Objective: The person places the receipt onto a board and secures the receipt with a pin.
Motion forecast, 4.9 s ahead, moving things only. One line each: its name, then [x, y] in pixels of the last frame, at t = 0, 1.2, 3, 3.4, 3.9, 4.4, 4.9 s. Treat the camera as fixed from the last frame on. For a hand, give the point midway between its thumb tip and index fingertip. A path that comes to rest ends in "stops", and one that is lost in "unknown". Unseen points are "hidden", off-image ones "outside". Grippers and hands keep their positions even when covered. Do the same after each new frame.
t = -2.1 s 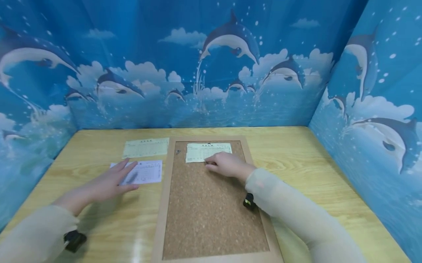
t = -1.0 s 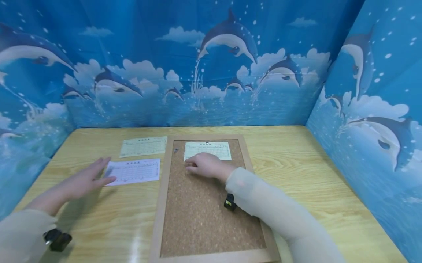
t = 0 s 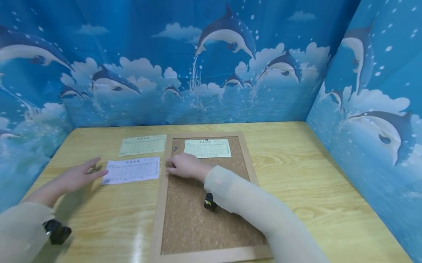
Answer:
white paper receipt: [132, 170] [131, 171] [123, 171] [125, 172] [127, 171] [128, 170] [131, 170]
right hand: [168, 171] [155, 168] [149, 165] [152, 169] [154, 169] [156, 169] [159, 170]

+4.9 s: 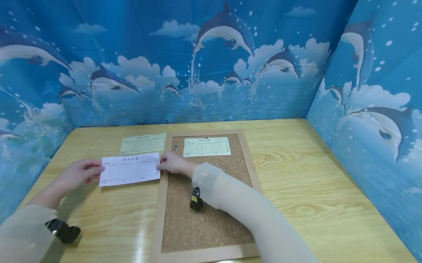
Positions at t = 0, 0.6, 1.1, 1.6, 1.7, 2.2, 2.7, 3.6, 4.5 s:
white paper receipt: [131, 169] [134, 170] [139, 170] [142, 170] [142, 170] [147, 170] [154, 170] [169, 171] [182, 171]
left hand: [103, 167] [107, 168] [112, 167] [116, 168] [116, 168] [121, 169] [127, 169] [142, 170] [155, 171]
right hand: [159, 169] [162, 170] [166, 171] [169, 171] [170, 171] [175, 170] [182, 170] [196, 171] [206, 169]

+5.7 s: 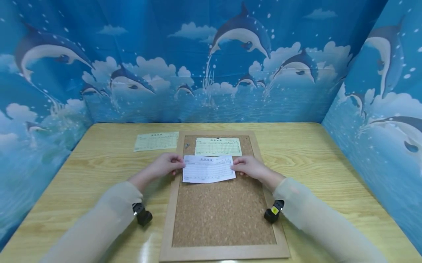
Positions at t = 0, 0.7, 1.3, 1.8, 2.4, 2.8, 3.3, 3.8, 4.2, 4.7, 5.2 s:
white paper receipt: [208, 169] [216, 170] [219, 171] [220, 170] [220, 171] [216, 169] stops
left hand: [184, 167] [192, 167] [197, 163] [200, 170] [206, 177] unknown
right hand: [231, 168] [239, 169] [243, 170] [241, 165] [238, 170] [239, 170] [238, 171] [238, 171] [238, 171] [237, 170] [226, 159]

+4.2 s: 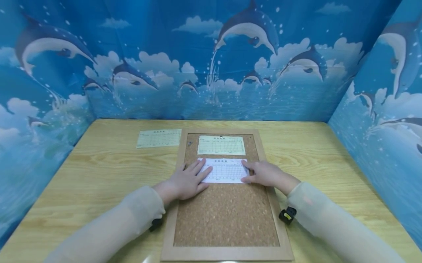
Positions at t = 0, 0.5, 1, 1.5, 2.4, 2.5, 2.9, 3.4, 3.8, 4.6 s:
right hand: [241, 171] [240, 169] [230, 158] [220, 154] [198, 146] [197, 146] [193, 146] [191, 145] stops

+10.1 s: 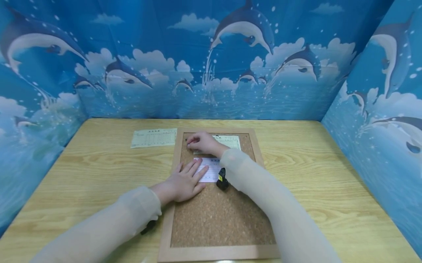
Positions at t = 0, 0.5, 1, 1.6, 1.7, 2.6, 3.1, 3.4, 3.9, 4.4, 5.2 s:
small metal push pin: [187, 145] [193, 148] [200, 149] [209, 150] [210, 151] [217, 154] stops
right hand: [186, 145] [192, 147] [199, 148] [208, 150] [209, 151] [216, 154] stops

